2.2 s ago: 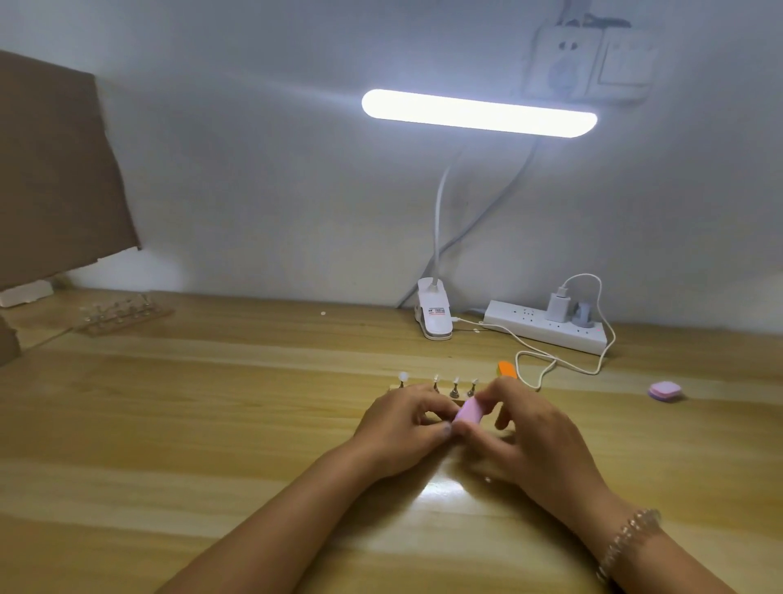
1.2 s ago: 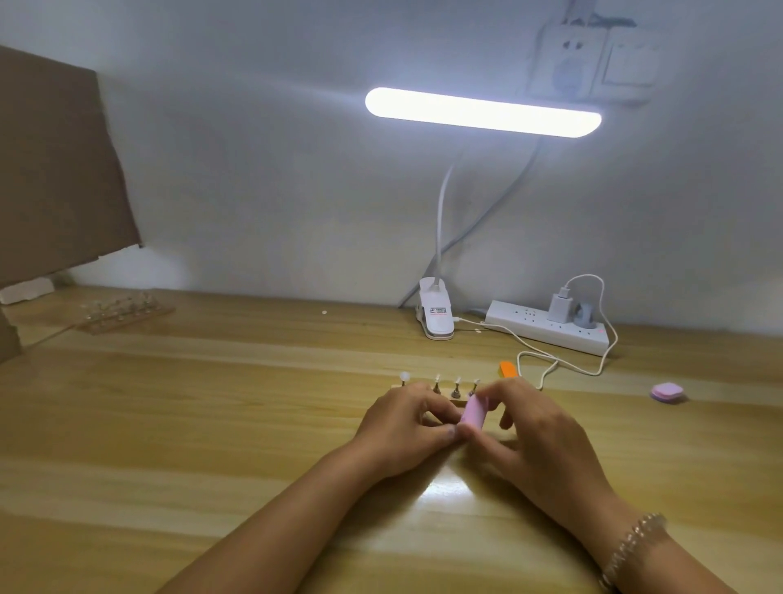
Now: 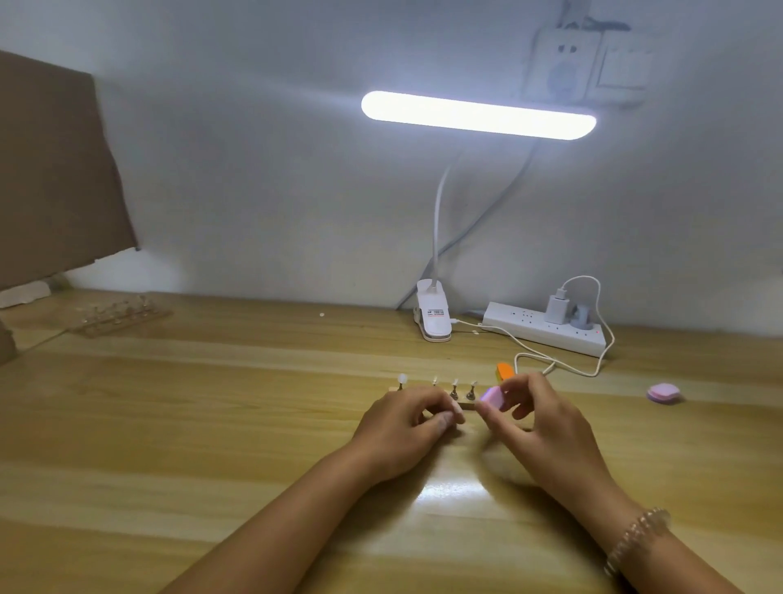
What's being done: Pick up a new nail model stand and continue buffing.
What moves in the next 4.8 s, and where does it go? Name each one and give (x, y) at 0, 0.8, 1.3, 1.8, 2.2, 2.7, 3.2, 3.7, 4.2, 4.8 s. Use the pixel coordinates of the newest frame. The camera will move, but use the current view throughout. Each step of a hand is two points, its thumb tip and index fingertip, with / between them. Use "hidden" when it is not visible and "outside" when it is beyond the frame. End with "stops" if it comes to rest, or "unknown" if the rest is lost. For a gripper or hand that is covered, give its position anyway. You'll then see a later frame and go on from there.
pink nail buffer block: (491, 399) (473, 409) (478, 402) (480, 402) (468, 412) (467, 412) (478, 405) (480, 403) (472, 404) (466, 419)
right hand: (476, 411)/(499, 398) (460, 432)/(486, 409) (464, 422)/(486, 406) (467, 416)/(487, 404) (459, 425)/(480, 410) (455, 433)/(469, 402) (461, 426)/(481, 410) (467, 420)/(481, 405) (462, 424)/(480, 396) (459, 443)/(472, 414)

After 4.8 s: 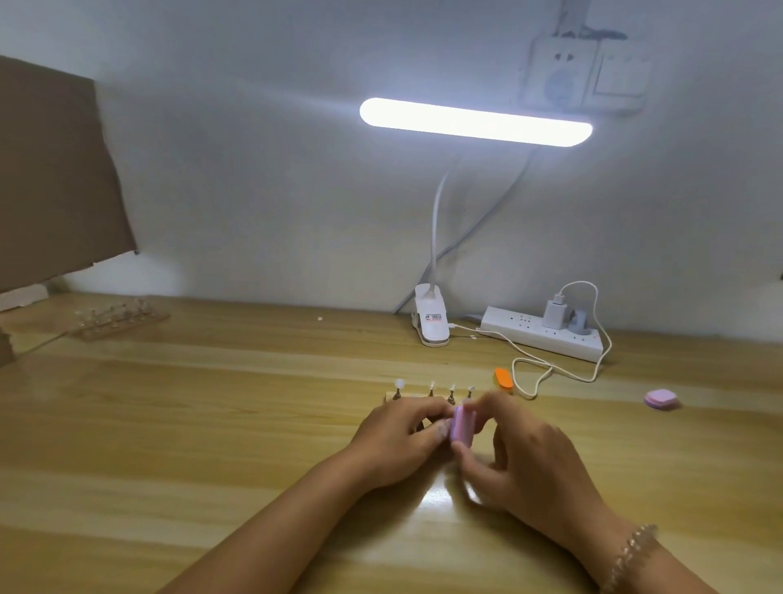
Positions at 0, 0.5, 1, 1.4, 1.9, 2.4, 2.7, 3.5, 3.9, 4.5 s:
pink nail buffer block: (462, 425) (459, 429) (463, 419) (472, 415) (466, 421) (464, 421) (465, 417) (471, 415) (462, 425) (480, 407)
right hand: (456, 449)/(469, 420) (454, 446)/(470, 421) (455, 432)/(475, 415) (460, 430)/(479, 417) (459, 435)/(475, 419) (457, 439)/(477, 423) (456, 438)/(478, 419) (460, 434)/(476, 415) (456, 441)/(470, 418) (468, 426)/(488, 410)

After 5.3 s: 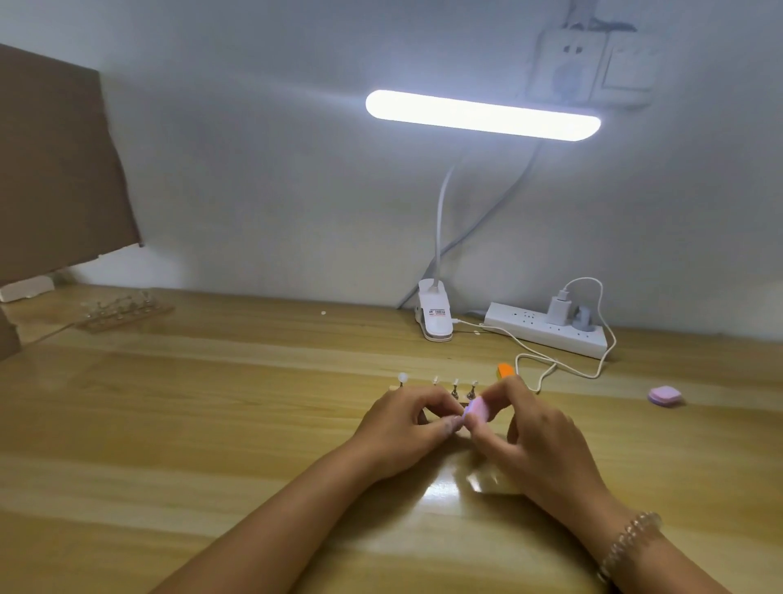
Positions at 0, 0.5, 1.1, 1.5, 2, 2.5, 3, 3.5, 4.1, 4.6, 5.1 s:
small metal nail tip stand: (459, 420) (461, 421) (448, 416) (459, 410) (459, 413) (448, 407) (456, 408) (423, 381) hidden hidden hidden
small metal nail tip stand: (436, 382) (436, 382) (436, 382) (436, 382) (436, 382) (436, 382) (436, 382) (436, 382) (436, 382) (436, 385) (459, 412)
left hand: (457, 420)/(467, 422) (459, 425)/(471, 426) (450, 412)/(460, 422) (452, 408)/(463, 418) (454, 413)/(459, 419) (447, 407)/(455, 410) (453, 410)/(457, 410) (425, 381)/(426, 379) (441, 385)/(440, 367) (438, 379)/(437, 377) (461, 416)/(461, 411)
right hand: (464, 427)/(486, 416) (466, 424)/(483, 410) (457, 440)/(478, 420) (465, 425)/(489, 409) (466, 419)/(481, 402) (458, 430)/(469, 402) (469, 410)/(485, 398) (467, 418)/(483, 406) (462, 422)/(480, 408) (461, 425)/(479, 410) (465, 421)/(489, 406)

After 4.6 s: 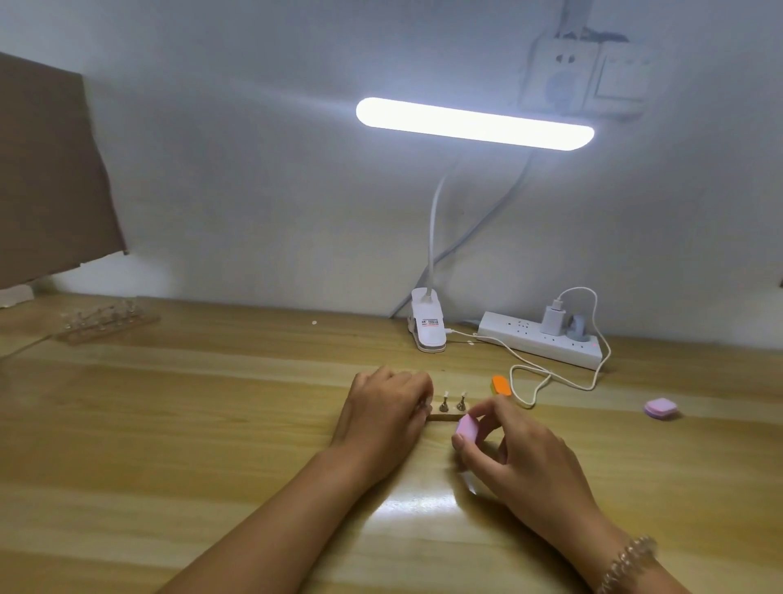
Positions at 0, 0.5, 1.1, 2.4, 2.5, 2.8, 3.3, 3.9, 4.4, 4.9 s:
pink nail buffer block: (466, 430) (471, 426) (461, 436) (491, 410) (474, 425) (453, 443) (457, 446) (464, 433) (455, 436) (456, 437)
small metal nail tip stand: (428, 403) (452, 432) (444, 445) (454, 444) (452, 438) (438, 447) (442, 448) (447, 445) (440, 441) (440, 441)
left hand: (430, 394)/(430, 391) (454, 433)/(454, 428) (458, 441)/(459, 435) (457, 440)/(456, 438) (451, 439)/(453, 433) (448, 443)/(458, 434) (449, 444)/(458, 440) (456, 442)/(459, 435) (444, 433)/(457, 432) (443, 437)/(459, 431)
right hand: (455, 443)/(474, 427) (458, 441)/(483, 424) (451, 445)/(473, 431) (484, 411)/(497, 408) (463, 437)/(479, 424) (445, 457)/(464, 439) (451, 462)/(465, 443) (450, 449)/(474, 432) stops

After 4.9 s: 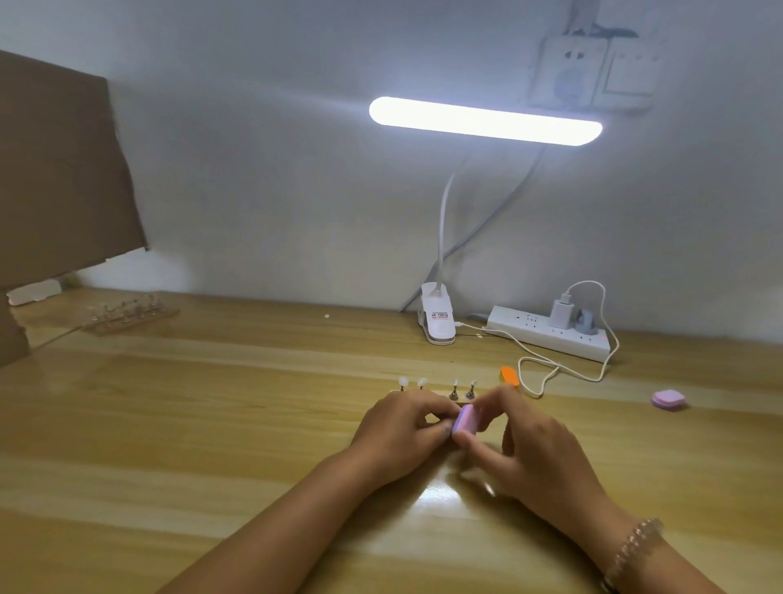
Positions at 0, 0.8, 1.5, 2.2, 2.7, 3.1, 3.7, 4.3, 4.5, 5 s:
pink nail buffer block: (465, 421) (471, 418) (465, 429) (466, 426) (479, 404) (471, 419) (474, 408) (468, 422) (475, 413) (469, 428)
right hand: (458, 437)/(478, 419) (461, 432)/(479, 421) (460, 440)/(472, 426) (458, 441)/(474, 422) (472, 422)/(487, 402) (462, 441)/(475, 410) (463, 427)/(480, 403) (459, 442)/(472, 411) (461, 437)/(475, 401) (464, 450)/(474, 428)

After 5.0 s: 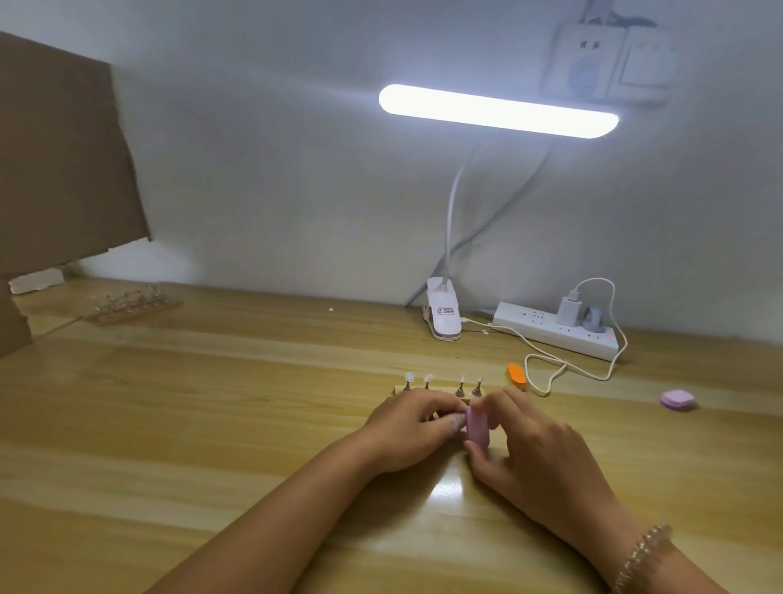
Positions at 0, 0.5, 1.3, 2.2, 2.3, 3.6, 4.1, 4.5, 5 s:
pink nail buffer block: (477, 425) (506, 413) hidden (505, 422) (505, 422) (505, 422) (505, 422) (505, 422) hidden
small metal nail tip stand: (462, 418) (472, 423) (459, 414) (473, 412) (476, 413) (472, 420) (472, 419) (460, 370) (433, 382)
left hand: (461, 415)/(476, 418) (469, 416)/(483, 432) (458, 409)/(465, 420) (467, 409)/(475, 413) (468, 409)/(477, 411) (466, 424)/(481, 419) (466, 425)/(474, 417) (441, 379)/(439, 356) (446, 393)/(437, 377)
right hand: (471, 447)/(482, 426) (499, 413)/(496, 398) (476, 443)/(480, 445) (474, 430)/(485, 427) (480, 424)/(491, 423) (468, 439)/(478, 423) (477, 436)/(480, 430) (469, 376)/(473, 374) (446, 387)/(446, 380)

